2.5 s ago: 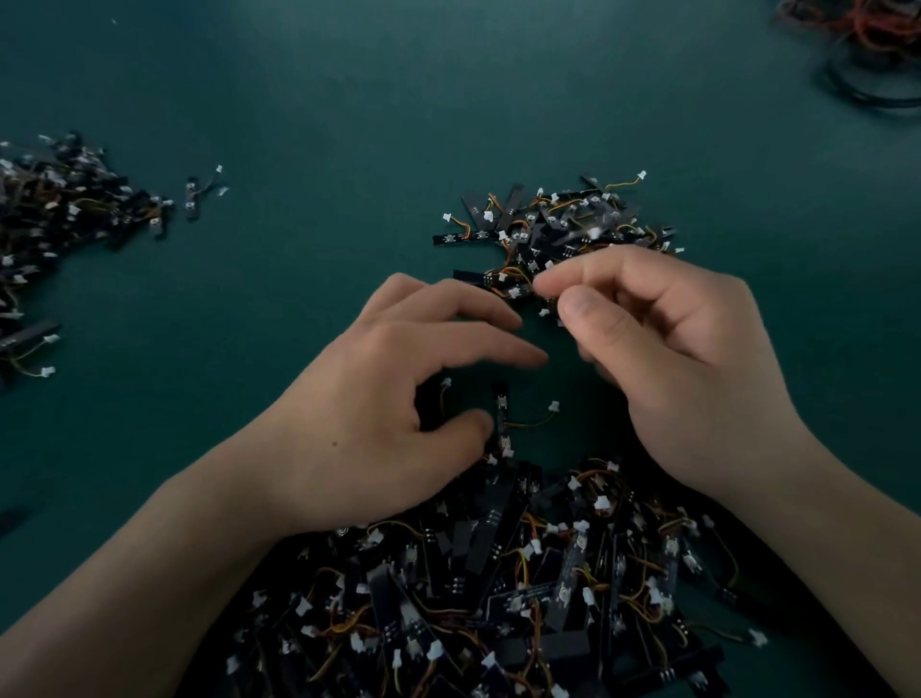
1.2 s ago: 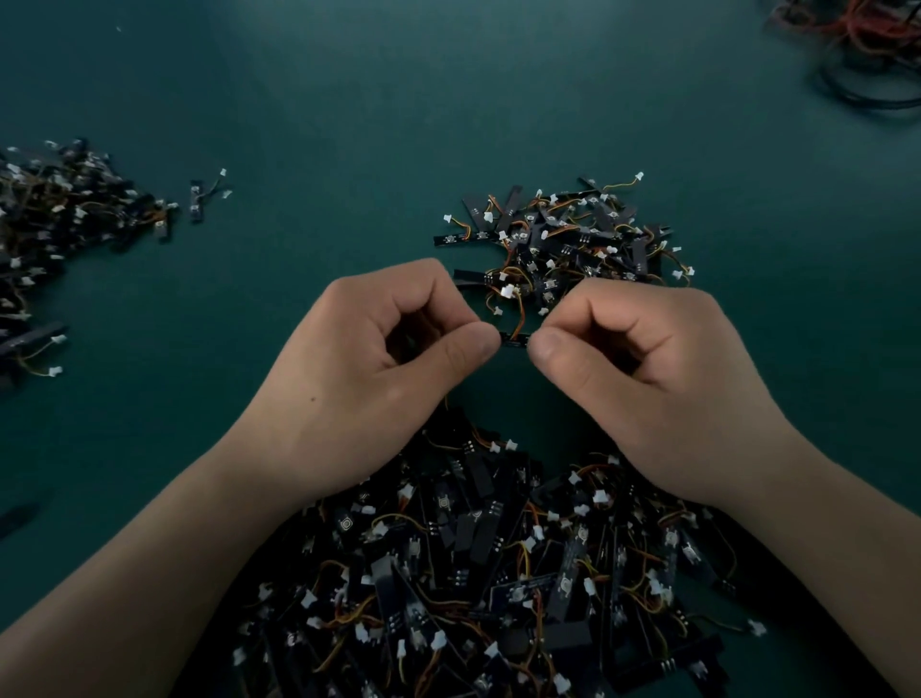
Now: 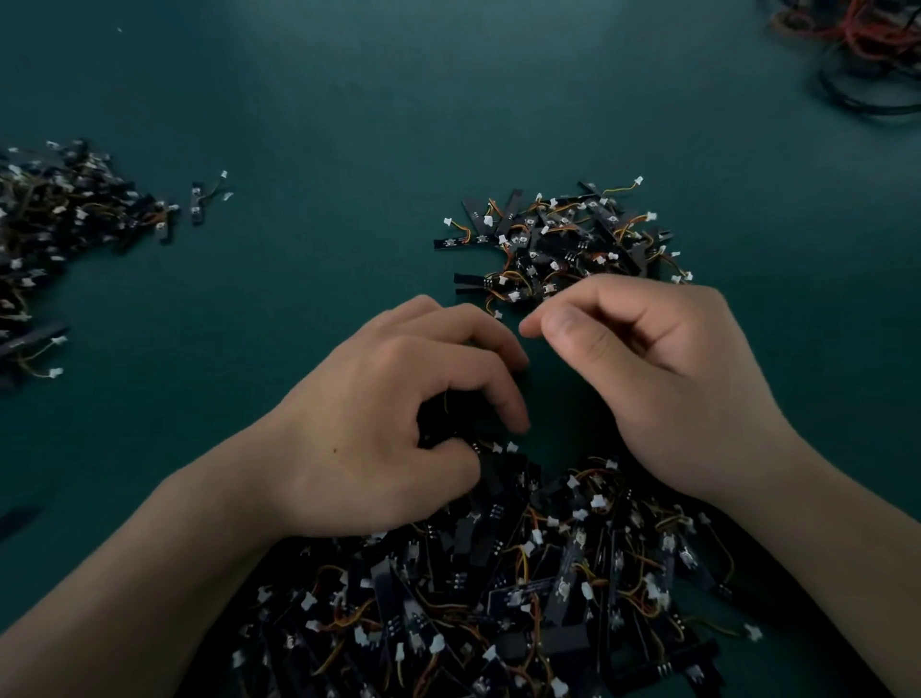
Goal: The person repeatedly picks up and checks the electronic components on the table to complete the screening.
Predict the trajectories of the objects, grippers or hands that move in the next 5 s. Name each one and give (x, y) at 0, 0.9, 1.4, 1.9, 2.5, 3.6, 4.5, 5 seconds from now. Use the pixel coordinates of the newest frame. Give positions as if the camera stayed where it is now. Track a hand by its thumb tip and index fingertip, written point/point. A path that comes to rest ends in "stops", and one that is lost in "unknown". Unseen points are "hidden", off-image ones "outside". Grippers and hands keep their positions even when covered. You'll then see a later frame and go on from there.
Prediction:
black circuit strip with wire and white plug: hidden hidden hidden hidden hidden (494, 372) (515, 353) (516, 346)
left hand: (458, 456)/(526, 443) (493, 349)/(488, 368) (490, 335)/(483, 359) (489, 337)/(479, 370) (485, 343)/(465, 371) (486, 376)/(492, 371) (497, 354)/(474, 387) (496, 352)/(478, 384)
right hand: (550, 309)/(526, 341) (546, 317)/(537, 398) (534, 331)/(540, 382) (524, 354)/(539, 394) (513, 357)/(548, 402) (551, 318)/(542, 380) (535, 338)/(539, 375) (535, 334)/(540, 362)

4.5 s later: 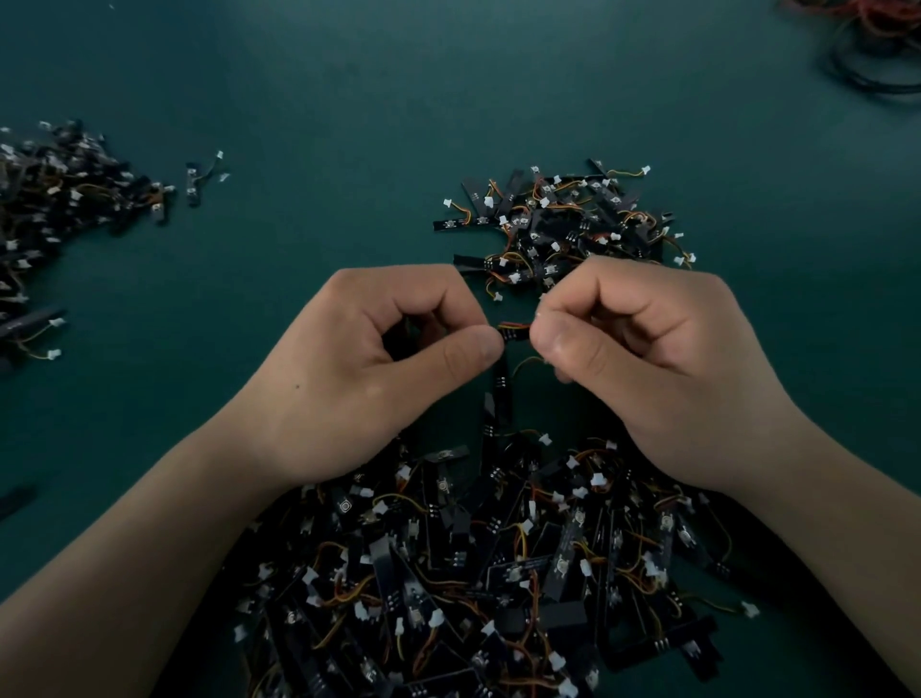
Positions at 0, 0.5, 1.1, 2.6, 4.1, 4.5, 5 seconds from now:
black circuit strip with wire and white plug: (501, 383) (501, 383) (501, 383) (501, 383) (515, 322) (510, 333) (512, 333)
left hand: (497, 333)/(473, 367) (496, 331)/(477, 364) (498, 327)/(491, 344) (497, 352)/(475, 368) (493, 328)/(489, 334) (491, 310)/(485, 340) (493, 326)/(468, 354)
right hand: (535, 317)/(539, 355) (535, 313)/(540, 342) (554, 293)/(538, 343) (529, 332)/(534, 393) (539, 308)/(540, 349) (533, 324)/(535, 361) (529, 324)/(539, 355)

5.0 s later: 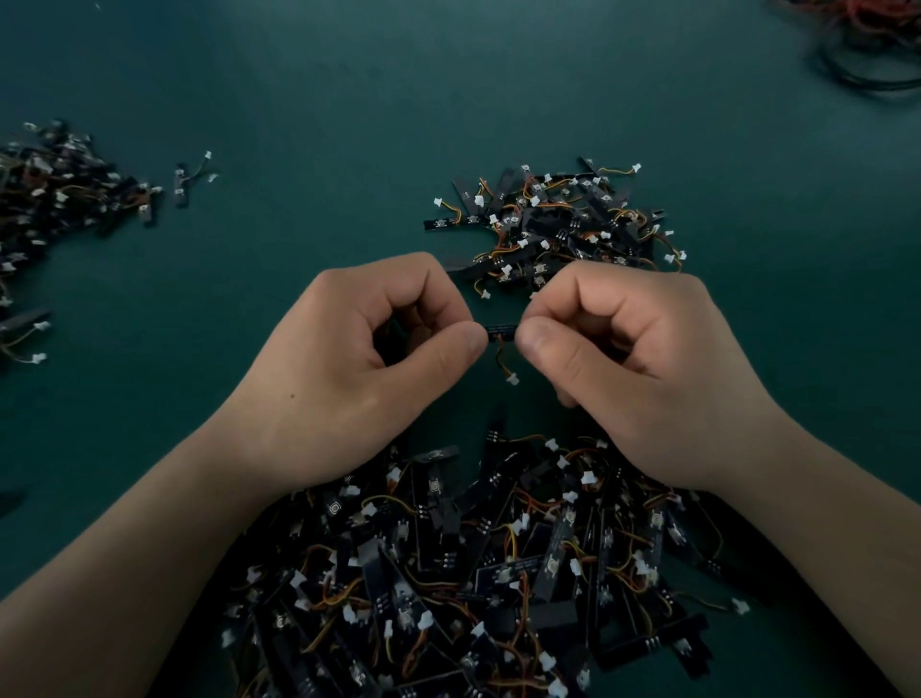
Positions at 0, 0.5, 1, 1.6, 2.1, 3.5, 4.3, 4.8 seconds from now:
black circuit strip with wire and white plug: (494, 436) (494, 436) (494, 436) (504, 334) (499, 342) hidden hidden hidden
black circuit strip with wire and white plug: hidden hidden hidden hidden hidden (508, 334) (499, 357) (573, 222)
left hand: (482, 325)/(458, 353) (478, 325)/(458, 352) (459, 412)/(530, 381) (486, 341)/(475, 367) (483, 342)/(466, 382) (486, 340)/(459, 380) (485, 349)/(424, 390) (491, 398)/(528, 365)
right hand: (518, 323)/(528, 354) (522, 326)/(540, 369) (579, 255)/(554, 321) (533, 310)/(541, 382) (521, 322)/(559, 384) (539, 308)/(559, 380) (518, 333)/(536, 403) (612, 233)/(588, 335)

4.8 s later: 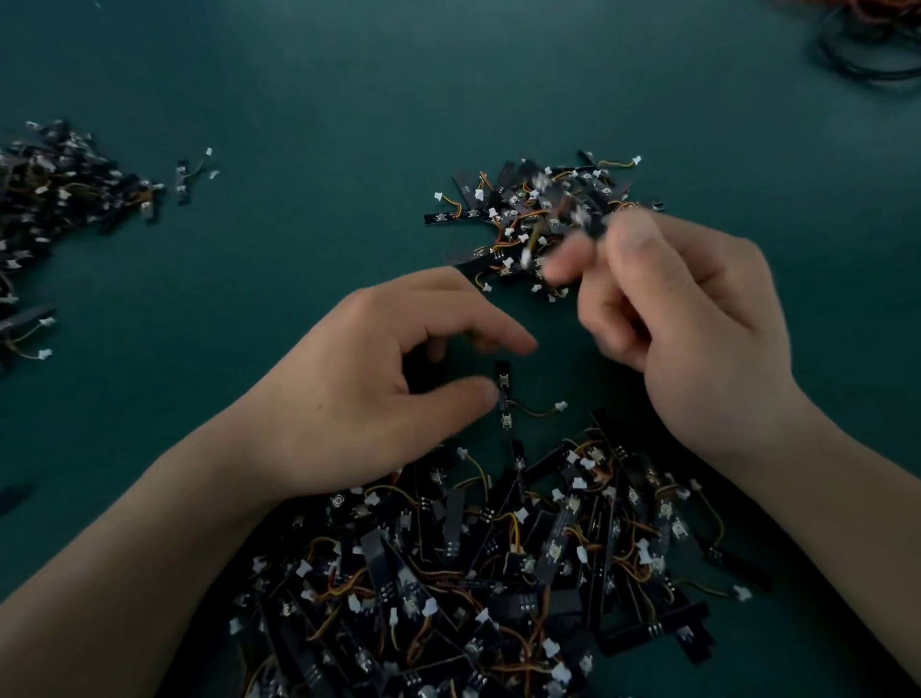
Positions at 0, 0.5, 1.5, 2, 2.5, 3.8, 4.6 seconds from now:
black circuit strip with wire and white plug: (505, 399) (503, 375) (504, 331) hidden hidden hidden hidden
left hand: (492, 389)/(530, 357) (500, 371)/(498, 365) (482, 317)/(465, 372) (521, 446)/(536, 392) (501, 418)/(489, 430) (478, 306)/(469, 362) (497, 334)/(472, 416)
right hand: (613, 223)/(588, 325) (577, 242)/(543, 312) (520, 323)/(563, 375) (569, 259)/(523, 243) (550, 273)/(514, 296) (473, 536)/(474, 476) (541, 356)/(534, 342)

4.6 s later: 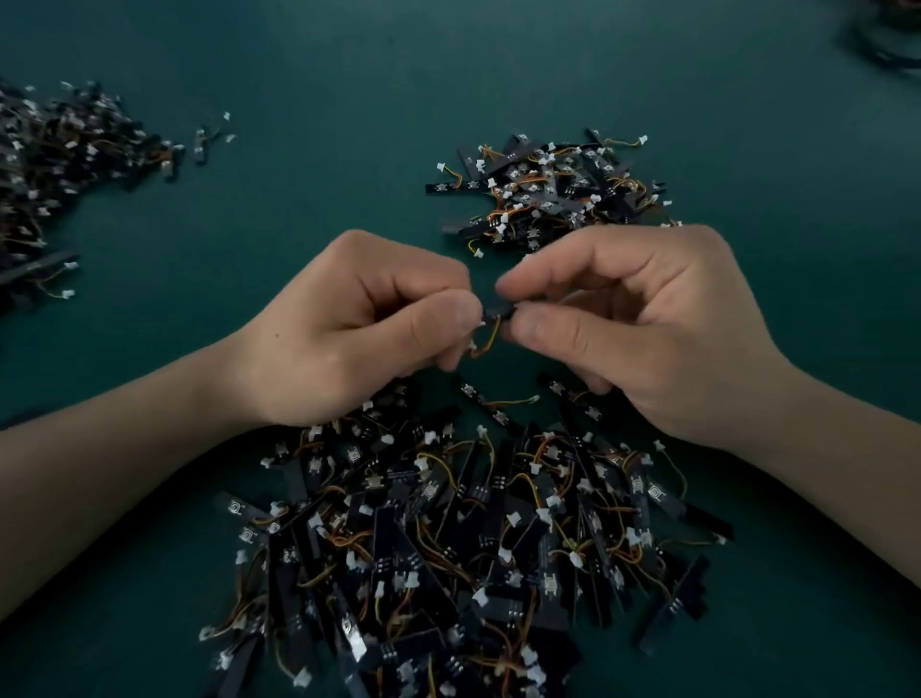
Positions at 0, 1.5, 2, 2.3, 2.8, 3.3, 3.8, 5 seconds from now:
black circuit strip with wire and white plug: (497, 312) (497, 316) (556, 185) hidden hidden hidden hidden hidden
black circuit strip with wire and white plug: (485, 404) (485, 404) (485, 404) (485, 404) (502, 346) (497, 306) (510, 303) (486, 318)
left hand: (476, 289)/(449, 365) (477, 306)/(423, 351) (463, 326)/(491, 304) (470, 395)/(493, 380) (473, 316)/(476, 308) (477, 293)/(471, 310) (476, 293)/(452, 337) (472, 311)/(423, 337)
right hand: (519, 314)/(511, 299) (513, 307)/(546, 357) (568, 238)/(559, 309) (573, 237)/(547, 165) (524, 282)/(516, 341) (503, 304)/(518, 341) (550, 253)/(523, 341) (503, 313)/(514, 367)

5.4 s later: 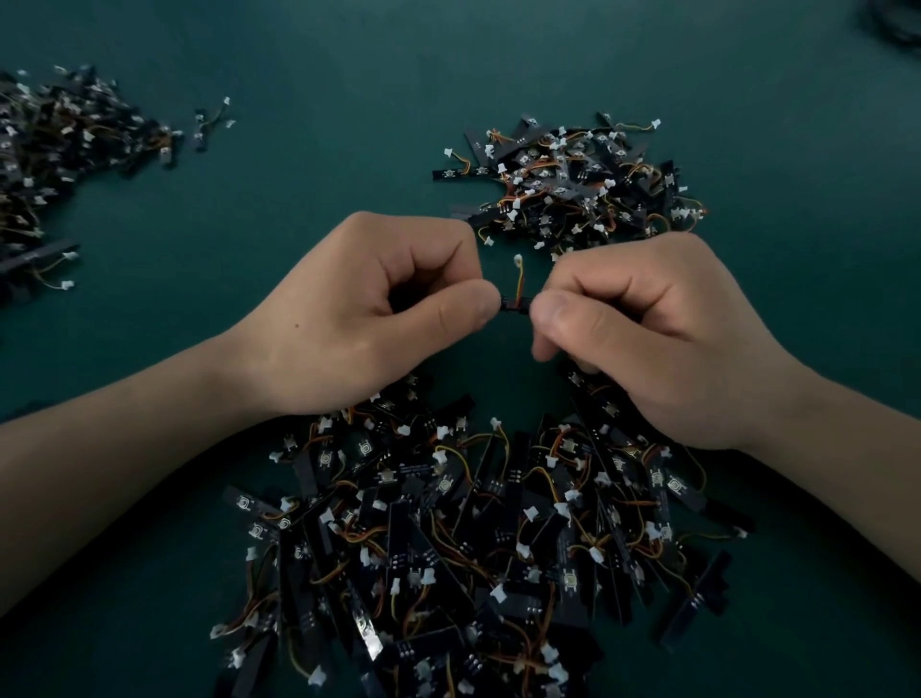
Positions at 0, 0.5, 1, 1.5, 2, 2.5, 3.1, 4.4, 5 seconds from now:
black circuit strip with wire and white plug: (515, 305) (613, 132) hidden hidden hidden hidden hidden hidden hidden
black circuit strip with wire and white plug: (515, 475) (515, 475) (513, 431) (521, 339) (515, 298) (513, 307) (576, 159) hidden hidden
black circuit strip with wire and white plug: hidden hidden hidden (458, 410) (458, 410) (458, 410) (458, 410) (502, 307) (515, 283)
left hand: (489, 287)/(447, 327) (500, 352)/(483, 370) (487, 394)/(465, 391) (475, 287)/(484, 338) (479, 291)/(440, 333) (497, 296)/(446, 332) (483, 343)/(509, 338) (485, 295)/(496, 267) (506, 311)/(477, 352)
right hand: (529, 299)/(543, 359) (600, 209)/(557, 183) (539, 294)/(519, 342) (529, 317)/(540, 359) (549, 278)/(539, 343) (532, 294)/(546, 356) (595, 205)/(578, 275) (519, 287)/(525, 319) (535, 271)/(558, 319)

